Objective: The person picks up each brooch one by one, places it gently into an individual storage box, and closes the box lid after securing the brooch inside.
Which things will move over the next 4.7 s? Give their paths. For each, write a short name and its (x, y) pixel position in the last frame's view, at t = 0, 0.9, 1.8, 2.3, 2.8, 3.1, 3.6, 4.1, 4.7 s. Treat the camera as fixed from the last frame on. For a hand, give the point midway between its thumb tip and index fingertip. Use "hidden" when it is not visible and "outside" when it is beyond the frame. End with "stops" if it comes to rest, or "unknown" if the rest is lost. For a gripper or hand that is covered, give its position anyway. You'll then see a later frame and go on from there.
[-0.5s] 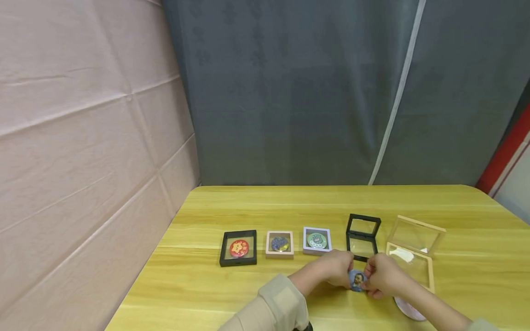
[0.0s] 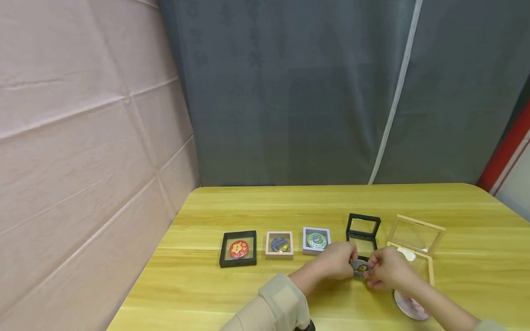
blue portrait brooch: (361, 268) (361, 244) (364, 241) (363, 243) stops
left hand: (351, 270) (355, 248) (357, 246) (360, 246) (359, 249) (359, 250) (359, 251) (356, 241) unknown
right hand: (371, 278) (372, 254) (375, 248) stops

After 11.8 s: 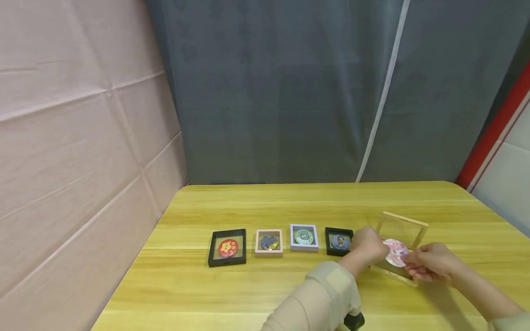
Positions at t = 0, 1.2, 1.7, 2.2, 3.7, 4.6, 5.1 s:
left hand: (383, 253) (385, 255) (385, 256) (385, 256) (394, 232) (385, 252) (386, 262)

